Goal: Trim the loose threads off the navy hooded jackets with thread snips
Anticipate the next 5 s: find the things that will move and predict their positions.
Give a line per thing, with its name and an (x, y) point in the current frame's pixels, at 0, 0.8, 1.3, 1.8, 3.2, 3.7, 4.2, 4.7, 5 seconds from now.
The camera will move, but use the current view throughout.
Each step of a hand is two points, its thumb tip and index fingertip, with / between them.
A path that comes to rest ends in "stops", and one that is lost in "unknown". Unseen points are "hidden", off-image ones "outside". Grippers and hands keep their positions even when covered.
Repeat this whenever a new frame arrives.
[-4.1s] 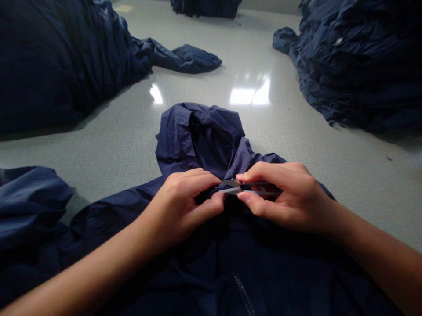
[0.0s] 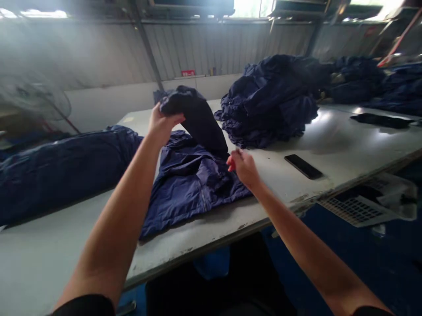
navy hooded jacket: (196, 176) (196, 182) (200, 121) (206, 28) (81, 175) (90, 172) (72, 162) stops
navy hooded jacket: hidden hidden hidden hidden hidden hidden (72, 224) (146, 217) (188, 196)
metal thread snips: (231, 163) (245, 193) (273, 90) outside hidden (116, 178) (162, 175) (193, 169) (208, 195)
right hand: (232, 154)/(231, 162) (242, 200)/(248, 199) unknown

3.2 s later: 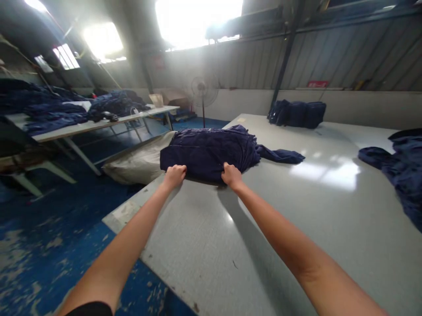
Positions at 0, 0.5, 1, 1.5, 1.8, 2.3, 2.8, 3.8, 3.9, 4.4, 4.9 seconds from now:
navy hooded jacket: (206, 156) (212, 158) (208, 145) (208, 145) (208, 145) hidden hidden hidden hidden hidden hidden
navy hooded jacket: hidden hidden (224, 243) (268, 274) outside (365, 299) (356, 286) (354, 278) (353, 278) (350, 277) (350, 277)
metal thread snips: hidden (238, 185) (321, 242) (355, 252) outside outside outside outside outside stops
left hand: (190, 176)/(188, 170) (206, 157)/(204, 150) outside (246, 227)/(241, 223) (258, 271)/(253, 267) (268, 298)/(269, 302) outside outside outside stops
right hand: (219, 174)/(222, 169) (233, 186)/(236, 183) (299, 238)/(295, 236) (348, 254)/(345, 259) outside outside/(368, 296) outside outside outside outside outside

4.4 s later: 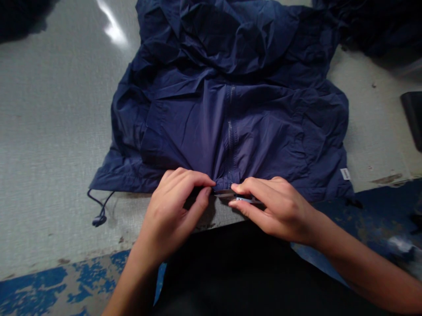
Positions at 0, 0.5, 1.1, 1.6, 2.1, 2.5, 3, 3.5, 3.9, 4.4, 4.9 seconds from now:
navy hooded jacket: (229, 107) (231, 107) (235, 114) (228, 122) (244, 125) (271, 126) (265, 122) (265, 122) (290, 118) (293, 128) (257, 128)
metal thread snips: (237, 197) (237, 198) (264, 185) (276, 152) (325, 142) (233, 146) (297, 140) (383, 162) (385, 166) (387, 170) (374, 161)
left hand: (206, 189)/(213, 187) (207, 189)/(213, 188) (117, 210)/(85, 185) (168, 222)/(169, 190) (248, 207)/(261, 180) (175, 183)/(159, 146) (117, 222)/(137, 197) unknown
right hand: (234, 204)/(234, 199) (236, 205)/(237, 201) (248, 193)/(249, 178) (269, 160)/(265, 148) (311, 139)/(300, 133) (227, 149)/(226, 147) (269, 149)/(267, 143) (386, 161)/(372, 159) (393, 164)/(374, 161) (390, 169)/(371, 165) (363, 159)/(353, 159)

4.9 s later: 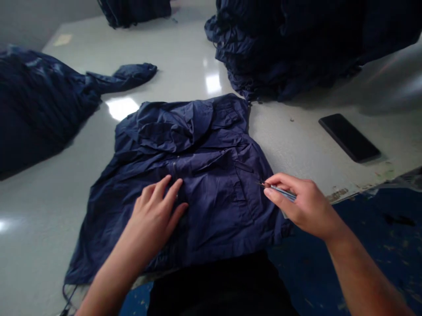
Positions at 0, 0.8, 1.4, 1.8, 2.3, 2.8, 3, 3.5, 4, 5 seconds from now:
navy hooded jacket: (185, 180) (147, 202) (140, 206) (145, 209) (155, 209) (154, 206) (152, 205) (152, 206) (151, 206) (162, 220)
metal thread snips: (278, 190) (162, 196) (200, 281) (191, 224) (197, 225) (208, 247) (184, 260) (189, 256) (188, 254) (128, 178)
left hand: (184, 203)/(182, 181) (116, 250)/(126, 234) (99, 301)/(109, 289) (119, 239)/(119, 250) (172, 262)/(169, 233) (180, 254)/(175, 244) (177, 253)/(172, 250) (175, 255)/(170, 255) (173, 255)/(167, 258) (129, 251)/(134, 226)
right hand: (266, 190)/(268, 189) (151, 202)/(164, 198) (195, 288)/(194, 274) (177, 235)/(206, 239) (184, 240)/(209, 240) (200, 246)/(198, 239) (179, 273)/(181, 264) (180, 267)/(187, 259) (180, 265)/(187, 260) (113, 183)/(138, 186)

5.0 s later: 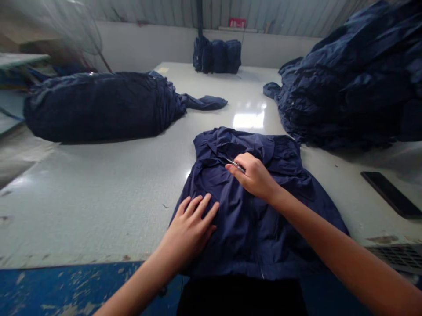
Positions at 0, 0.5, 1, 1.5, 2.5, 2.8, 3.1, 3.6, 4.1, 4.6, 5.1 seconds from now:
navy hooded jacket: (254, 202) (242, 197) (242, 192) (249, 184) (264, 195) (267, 195) (263, 191) (284, 196) (268, 208) (250, 207) (248, 199)
metal thread snips: (235, 165) (256, 143) (210, 134) (254, 143) (316, 202) (310, 203) (314, 204) (332, 213) (298, 193) (275, 169) (266, 176)
left hand: (210, 222)/(219, 203) (210, 226)/(213, 212) (222, 191)/(222, 182) (227, 202)/(234, 192) (276, 164)/(275, 159) (290, 152)/(283, 146) (290, 153)/(289, 146) (290, 144)/(284, 145) (266, 153)/(264, 146) (236, 122)/(235, 127) (256, 130)/(253, 121)
right hand: (226, 165)/(237, 173) (256, 148)/(255, 152) (206, 142)/(212, 143) (241, 148)/(243, 152) (312, 196)/(306, 202) (306, 200)/(305, 206) (308, 200)/(309, 209) (325, 205)/(329, 219) (295, 187)/(298, 197) (268, 167)/(272, 173) (263, 172)/(265, 182)

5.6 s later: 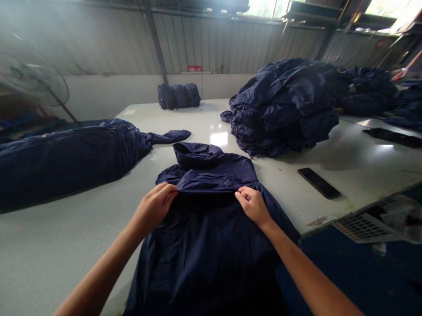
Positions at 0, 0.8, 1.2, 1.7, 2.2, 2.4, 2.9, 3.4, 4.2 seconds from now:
navy hooded jacket: (211, 219) (211, 207) (210, 209) (210, 212) (213, 213) (210, 213) (207, 215) stops
metal thread snips: (243, 194) (251, 227) (253, 242) (251, 236) (247, 240) (243, 240) (234, 243) (236, 242) (224, 263)
left hand: (177, 195)/(178, 196) (199, 248)/(207, 244) (219, 260)/(224, 250) (213, 263)/(218, 257) (201, 251)/(203, 239) (198, 257)/(199, 237) (202, 264)/(205, 243) (210, 262)/(207, 262) (206, 268)/(209, 264)
right hand: (236, 192)/(240, 204) (230, 229)/(249, 243) (229, 242)/(246, 259) (230, 241)/(247, 250) (224, 240)/(235, 257) (220, 241)/(231, 257) (211, 248)/(231, 263) (232, 249)/(235, 259) (221, 273)/(224, 275)

